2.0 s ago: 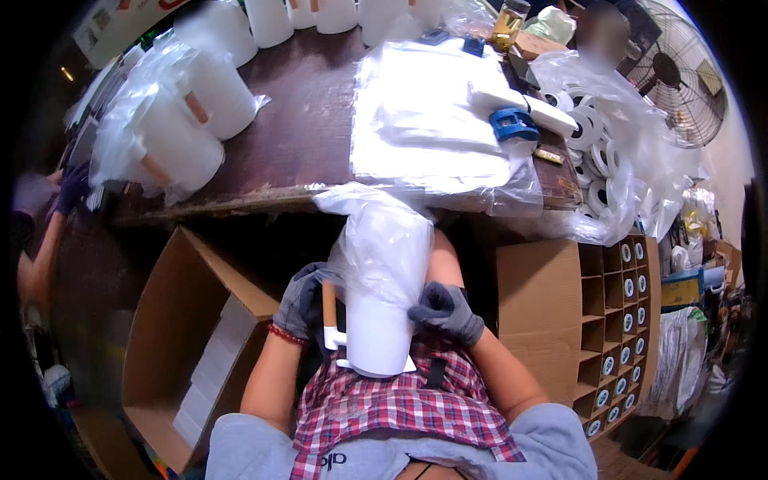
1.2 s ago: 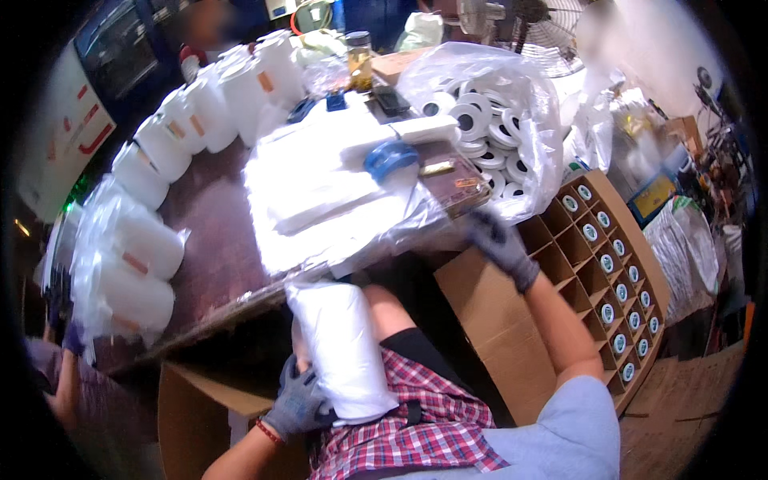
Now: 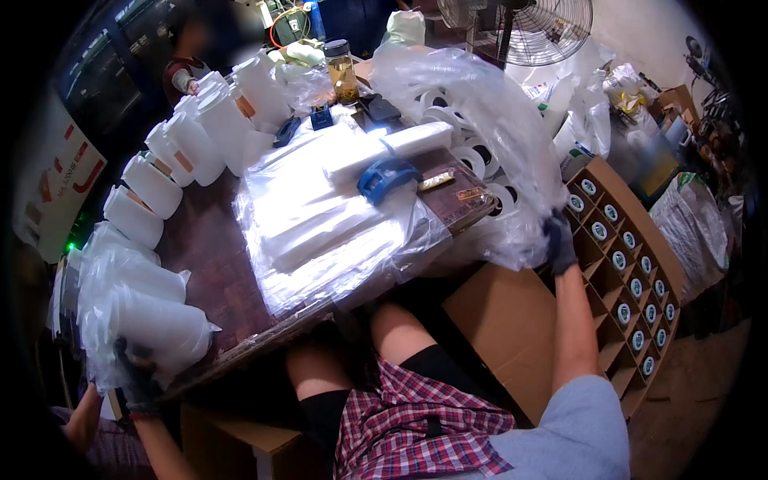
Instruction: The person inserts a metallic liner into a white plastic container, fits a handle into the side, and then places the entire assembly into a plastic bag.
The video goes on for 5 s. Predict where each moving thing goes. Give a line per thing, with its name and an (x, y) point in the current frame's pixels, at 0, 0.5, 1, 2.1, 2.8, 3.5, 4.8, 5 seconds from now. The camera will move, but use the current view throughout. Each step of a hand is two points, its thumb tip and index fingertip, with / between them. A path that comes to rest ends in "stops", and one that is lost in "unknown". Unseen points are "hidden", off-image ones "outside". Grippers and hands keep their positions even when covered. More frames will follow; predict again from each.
white plastic jug with wooden handle: (156, 332) (155, 312) stops
small clear plastic bag: (158, 332) (156, 316) stops
white plastic jug with wooden handle: (228, 126) (228, 126) (228, 126) (244, 333) (325, 371) (338, 388) stops
shiny metallic liner: hidden hidden hidden (619, 312) (568, 294) (367, 383) (388, 364) (380, 372)
left hand: (121, 341)/(134, 339) (114, 363)/(101, 358) (215, 100)/(186, 81) (227, 388)/(191, 378) (252, 407)/(270, 381) (268, 412)/(291, 393) stops
right hand: (547, 223)/(542, 214) (566, 207)/(558, 194) (568, 245)/(561, 234) (612, 316)/(623, 313) (586, 303)/(588, 274) (378, 378)/(362, 382) (404, 369)/(400, 338) (396, 390)/(378, 356)

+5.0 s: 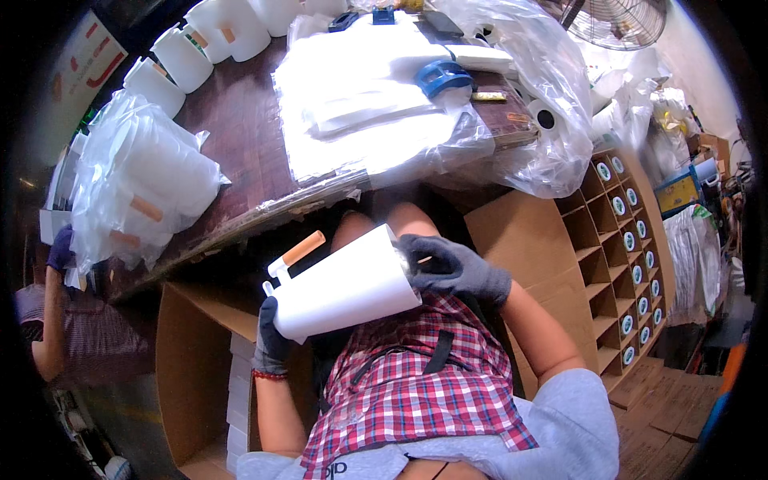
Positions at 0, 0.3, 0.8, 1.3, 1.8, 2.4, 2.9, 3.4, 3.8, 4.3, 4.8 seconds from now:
large clear bag of white round bases: (540, 102) (540, 102) (540, 102) (551, 94) (542, 88) (538, 81) stops
white plastic jug with wooden handle: (346, 286) (345, 279) (343, 268) (303, 253) (289, 247) (296, 229) (331, 221) (335, 258) (338, 287) (322, 270) (327, 263)
shiny metallic liner: (404, 260) (407, 264) (355, 256) (305, 247) (291, 241) (297, 222) (361, 194) hidden hidden hidden hidden
white round base with black center: hidden hidden hidden hidden hidden (538, 121) (485, 99) (386, 223) (369, 272) (384, 240) (432, 230)
left hand: (268, 297)/(292, 283) (265, 303)/(283, 278) (256, 300)/(274, 266) (311, 234)/(268, 207) (296, 245)/(259, 226) (291, 256)/(264, 241) (310, 243)/(292, 234) (267, 297)/(284, 272) (324, 314)/(318, 299) (247, 325)/(267, 280) (229, 327)/(240, 272)
right hand: (419, 283)/(405, 244) (401, 289)/(386, 240) (414, 240)/(405, 227) (583, 105)/(597, 96) (527, 129)/(554, 102) (526, 125)/(551, 104) (494, 136)/(492, 64) (404, 264)/(370, 169) (412, 340)/(349, 229) (387, 277)/(364, 196) (438, 273)/(408, 162)

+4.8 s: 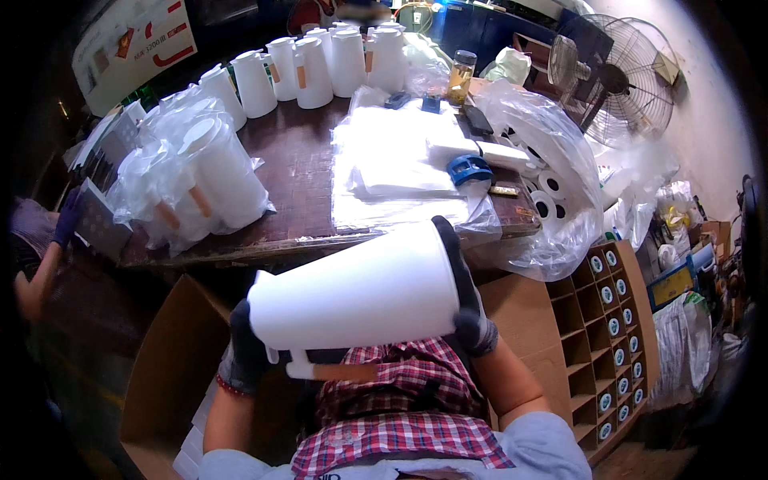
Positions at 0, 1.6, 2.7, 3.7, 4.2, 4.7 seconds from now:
white plastic jug with wooden handle: (354, 294) (349, 350) (384, 317) (393, 326) stops
white round base with black center: (446, 276) (391, 350) (385, 265) hidden hidden hidden
small clear plastic bag: hidden hidden (399, 178) (349, 241) (365, 308) (352, 290)
left hand: (264, 316)/(280, 280) (337, 339)/(347, 321) (397, 381)/(414, 354) (351, 289)/(345, 272) (352, 292)/(344, 254) (349, 291)/(346, 279)
right hand: (447, 303)/(438, 227) (428, 367)/(398, 376) (409, 196)/(403, 197) (433, 256)/(429, 263) (434, 285)/(430, 288) (421, 283)/(419, 285)

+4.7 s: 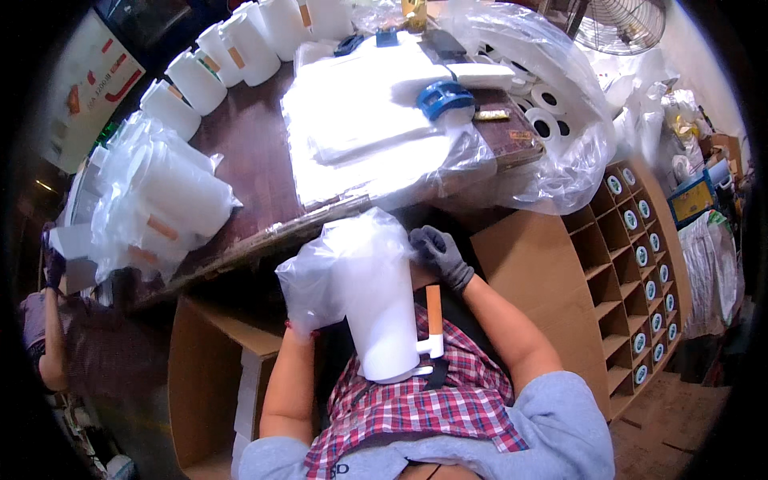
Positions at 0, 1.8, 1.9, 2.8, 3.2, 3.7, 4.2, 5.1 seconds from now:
white plastic jug with wooden handle: (379, 302) (187, 265) (176, 258) (149, 221) stops
small clear plastic bag: (340, 266) (182, 272) (172, 266) (143, 226) stops
white plastic jug with wooden handle: (252, 48) (252, 48) (252, 48) (252, 48) (249, 50) (236, 116) (226, 175) (328, 253)
shiny metallic liner: hidden hidden hidden hidden hidden (659, 303) (639, 335) (644, 297)
left hand: (335, 269)/(330, 255) (170, 280)/(151, 266) (163, 281)/(149, 267) (175, 130)/(140, 115) (238, 47)/(225, 50) (214, 127)/(210, 120) (206, 124)/(185, 101) (231, 282)/(248, 252)
right hand: (413, 240)/(413, 243) (450, 263)/(438, 263) (438, 264)/(426, 262) (390, 241)/(378, 241) (438, 235)/(423, 233) (519, 256)/(506, 250) (636, 336)/(644, 338) (649, 299)/(654, 283)

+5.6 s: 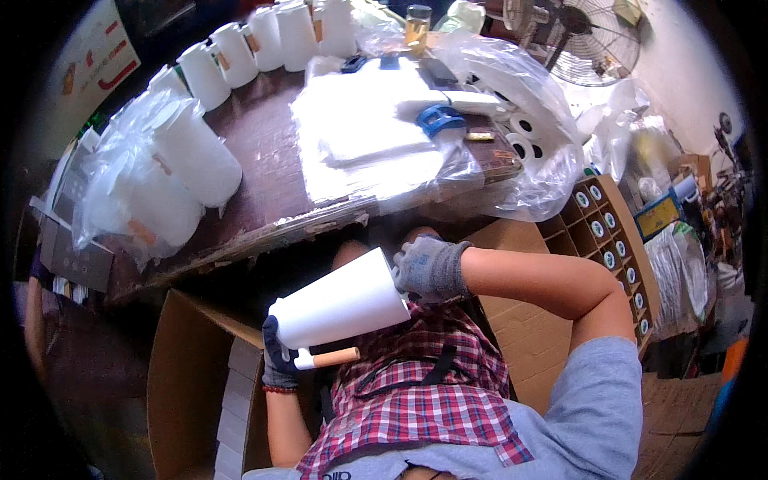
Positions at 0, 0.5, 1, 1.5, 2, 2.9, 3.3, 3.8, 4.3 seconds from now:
white plastic jug with wooden handle: (340, 300) (345, 294) (350, 282) (338, 288) (345, 272) (323, 258) (328, 240) (344, 272) (348, 270)
shiny metallic liner: (400, 276) (407, 231) (434, 228) (421, 235) (466, 231) (357, 236) (366, 203) hidden hidden
white round base with black center: hidden hidden hidden hidden hidden (520, 153) (496, 124) (410, 233) (437, 234)
left hand: (269, 317)/(285, 299) (274, 310)/(290, 294) (278, 285)/(298, 278) (275, 290)/(296, 281) (270, 285)/(286, 261) (239, 272)/(264, 257) (271, 276)/(280, 263) (263, 305)/(300, 280) (280, 330)/(261, 270)
right hand: (422, 289)/(415, 275) (426, 241)/(416, 222) (430, 267)/(425, 229) (398, 292)/(387, 251) (408, 281)/(398, 240) (503, 156)/(518, 139) (503, 142)/(505, 107) (421, 274)/(396, 195) (446, 222)/(409, 203)

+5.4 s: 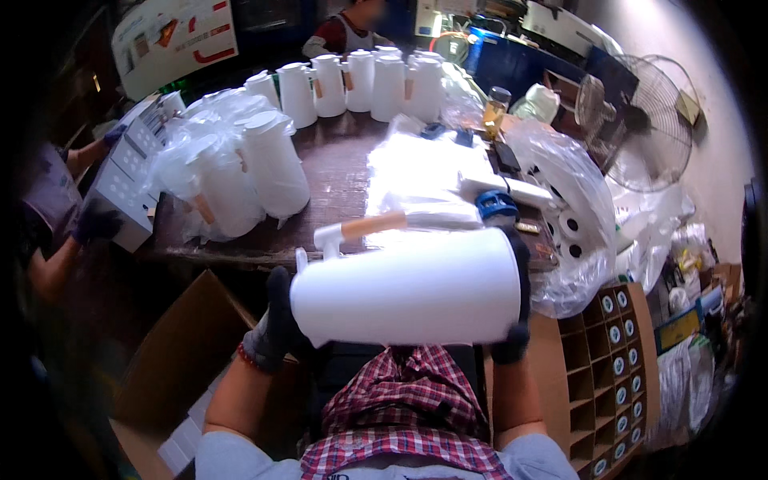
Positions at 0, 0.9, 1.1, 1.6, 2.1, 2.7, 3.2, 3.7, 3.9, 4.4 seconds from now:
white plastic jug with wooden handle: (408, 288) (416, 323) (369, 290) (388, 348) (443, 338) (412, 337) (412, 343) (412, 343) (412, 343) (409, 337)
white round base with black center: (512, 284) (496, 337) (446, 299) (439, 354) (476, 277) (421, 287) (425, 287) hidden hidden hidden
small clear plastic bag: hidden hidden hidden hidden (429, 208) (431, 209) (427, 213) (401, 291) (406, 316) (408, 333)
left hand: (298, 284)/(328, 265) (365, 373)/(400, 295) (286, 272)/(317, 252) (353, 323)/(366, 316) (419, 411)/(454, 403) (417, 356)/(436, 342) (430, 246)/(415, 221) (379, 318)/(377, 306) (367, 350)/(365, 344) (361, 403)/(358, 389)
right hand: (526, 314)/(503, 247) (483, 281)/(450, 286) (500, 297)/(497, 275) (462, 365)/(444, 349) (468, 290)/(454, 283) (458, 204)/(460, 199) (437, 232)/(434, 230) (447, 314)/(444, 314) (448, 335)/(445, 334) (450, 376)/(441, 362)

